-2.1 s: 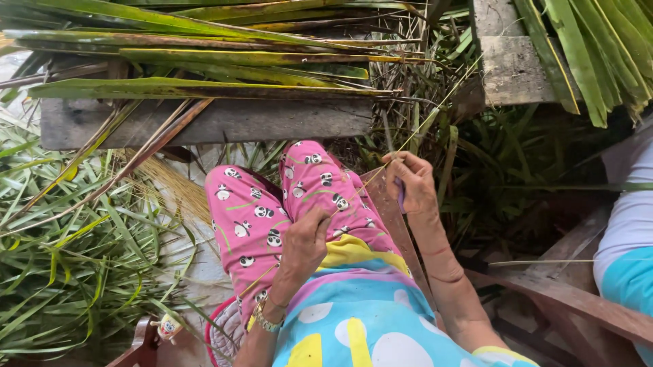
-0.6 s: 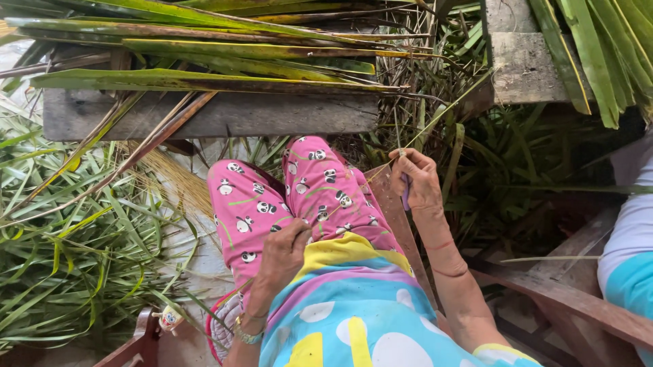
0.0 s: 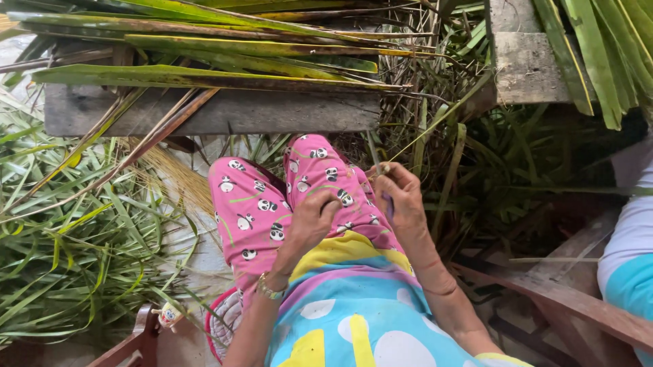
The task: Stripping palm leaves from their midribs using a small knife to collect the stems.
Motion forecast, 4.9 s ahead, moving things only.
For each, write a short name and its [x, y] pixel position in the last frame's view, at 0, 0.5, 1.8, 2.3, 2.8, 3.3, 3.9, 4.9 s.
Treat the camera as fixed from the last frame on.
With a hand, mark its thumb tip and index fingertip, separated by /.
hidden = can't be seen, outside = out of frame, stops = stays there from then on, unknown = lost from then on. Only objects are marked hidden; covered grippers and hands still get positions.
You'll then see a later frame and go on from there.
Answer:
small knife with purple handle: [382, 177] [385, 174] [440, 150] [463, 142] [439, 152] [406, 167] [417, 173] [397, 173]
thin palm leaf midrib: [357, 188] [355, 191] [297, 211] [199, 253] [108, 208] [208, 185] [274, 197] [319, 194]
left hand: [340, 201]/[343, 203] [336, 212]/[339, 214] [237, 253]/[237, 255] [201, 260]/[202, 259] [124, 190]/[123, 196] [173, 189]/[169, 196] [254, 202]/[251, 203] [355, 204]/[355, 192]
right hand: [375, 176]/[372, 171] [378, 175]/[373, 171] [436, 140]/[430, 137] [461, 133]/[457, 131] [440, 158]/[440, 152] [411, 163]/[405, 166] [411, 170]/[409, 164] [392, 163]/[385, 162]

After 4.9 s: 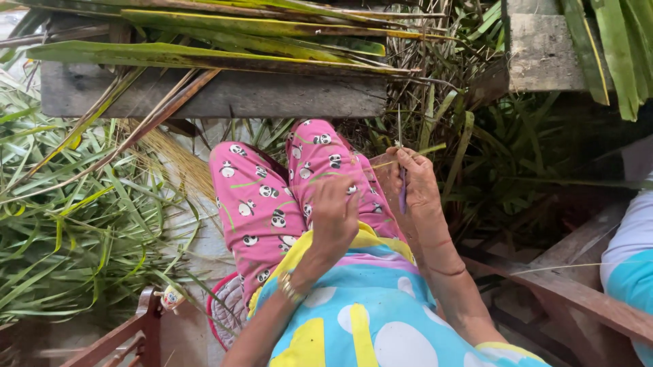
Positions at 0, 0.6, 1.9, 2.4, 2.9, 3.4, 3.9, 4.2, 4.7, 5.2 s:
small knife with purple handle: [401, 161] [410, 159] [404, 163] [455, 143] [424, 152] [427, 166] [423, 171] [419, 173] [421, 176] [425, 172]
thin palm leaf midrib: [321, 181] [321, 208] [317, 232] [307, 236] [311, 234] [312, 233] [311, 235] [327, 216] [336, 221] [338, 216]
left hand: [358, 193]/[358, 180] [370, 165]/[374, 170] [376, 179]/[379, 183] [368, 189]/[368, 195] [369, 179]/[375, 184] [370, 177]/[374, 180] [372, 178]/[376, 179] [400, 170]/[407, 166] [392, 163]/[399, 159] [394, 162]/[397, 145]
right hand: [397, 151]/[389, 150] [407, 155]/[401, 153] [400, 158]/[398, 157] [451, 133]/[448, 135] [425, 147]/[418, 141] [438, 141]/[417, 150] [413, 167]/[408, 152] [405, 171]/[399, 162] [408, 173]/[404, 166] [410, 170]/[404, 151]

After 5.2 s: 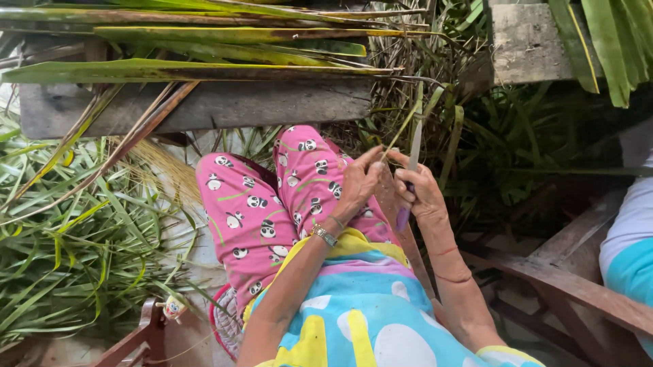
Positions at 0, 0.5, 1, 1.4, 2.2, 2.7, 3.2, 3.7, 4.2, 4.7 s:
small knife with purple handle: [411, 173] [406, 183] [420, 166] [404, 151] [386, 170] [400, 162] [412, 152] [390, 174] [413, 159] [403, 176]
thin palm leaf midrib: [326, 222] [323, 217] [317, 217] [317, 227] [324, 223] [318, 227] [310, 240] [308, 235] [302, 240] [307, 231]
left hand: [380, 165]/[383, 146] [364, 152]/[364, 141] [347, 153]/[351, 149] [357, 160]/[360, 159] [373, 169]/[375, 166] [374, 173]/[375, 173] stops
right hand: [396, 173]/[389, 153] [390, 179]/[384, 171] [403, 158]/[394, 153] [396, 128]/[387, 129] [378, 166]/[374, 158] [392, 148]/[389, 147] [407, 131]/[402, 133] [379, 167]/[378, 164] [406, 144]/[400, 147] [396, 167]/[390, 164]

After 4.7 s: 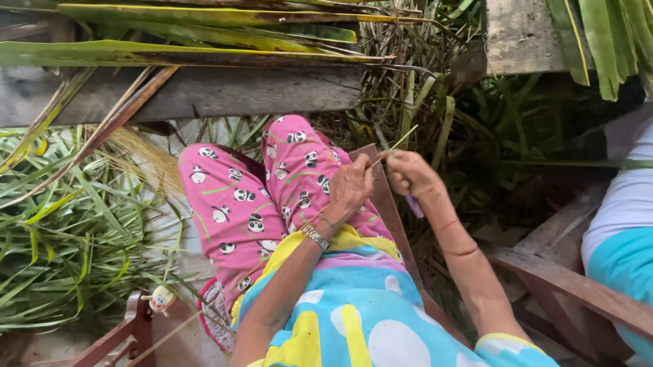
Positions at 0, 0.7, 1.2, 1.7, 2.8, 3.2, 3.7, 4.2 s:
small knife with purple handle: [396, 169] [408, 157] [432, 149] [388, 173] [411, 151] [394, 170] [407, 160] [426, 154]
thin palm leaf midrib: [298, 226] [282, 235] [293, 232] stops
right hand: [389, 160]/[383, 157] [400, 142]/[394, 146] [425, 131]/[418, 131] [380, 158]/[379, 161] [406, 133]/[396, 133] [388, 163]/[379, 156] [399, 143]/[391, 146] [421, 141]/[410, 136]

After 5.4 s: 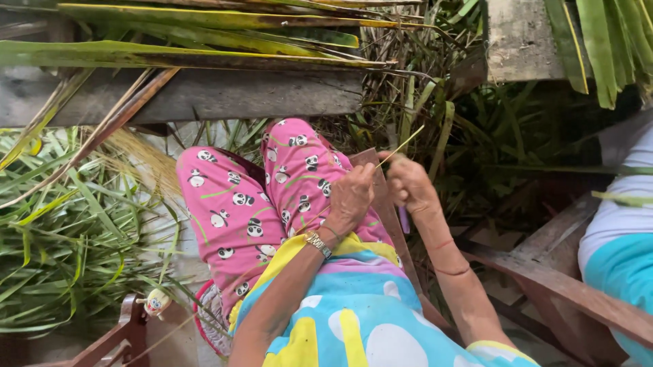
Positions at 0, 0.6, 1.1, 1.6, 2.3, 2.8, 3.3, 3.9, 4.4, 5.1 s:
small knife with purple handle: [397, 176] [413, 168] [413, 174] [403, 173] [444, 160] [383, 178] [419, 162] [380, 181] [422, 162] [380, 179]
right hand: [390, 168]/[383, 157] [407, 152]/[396, 152] [405, 167]/[395, 155] [397, 160]/[389, 160] [438, 148]/[429, 144] [377, 169]/[371, 160] [414, 144]/[401, 141] [375, 174]/[370, 165] [418, 143]/[404, 140] [376, 175]/[370, 166]

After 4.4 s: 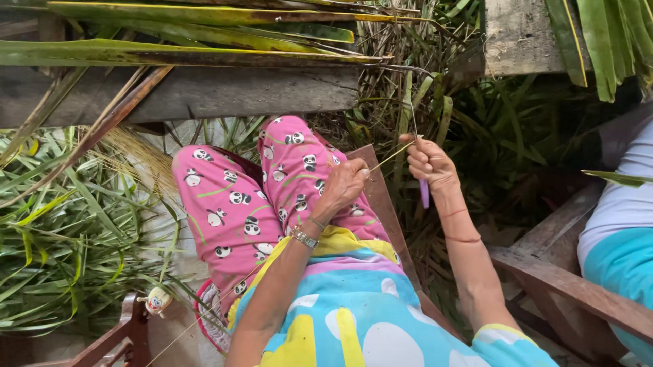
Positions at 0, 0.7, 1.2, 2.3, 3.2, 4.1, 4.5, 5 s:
small knife with purple handle: [419, 158] [377, 176] [404, 162] [413, 162] [435, 161] [444, 155] [397, 171] [416, 156]
thin palm leaf midrib: [294, 232] [294, 230] [291, 231] [292, 229] [287, 234] [281, 239] [285, 237] [287, 242]
left hand: [366, 173]/[367, 178] [366, 166]/[373, 167] [362, 175]/[365, 180] [361, 172]/[364, 178] [358, 172]/[361, 177] [346, 184]/[350, 187] [353, 182]/[354, 188] [353, 190]/[352, 196]
right hand: [415, 139]/[401, 136] [373, 172]/[367, 163] [399, 149]/[384, 145] [408, 144]/[393, 138] [433, 142]/[417, 135] [439, 140]/[431, 137] [387, 158]/[385, 157] [418, 135]/[402, 130]

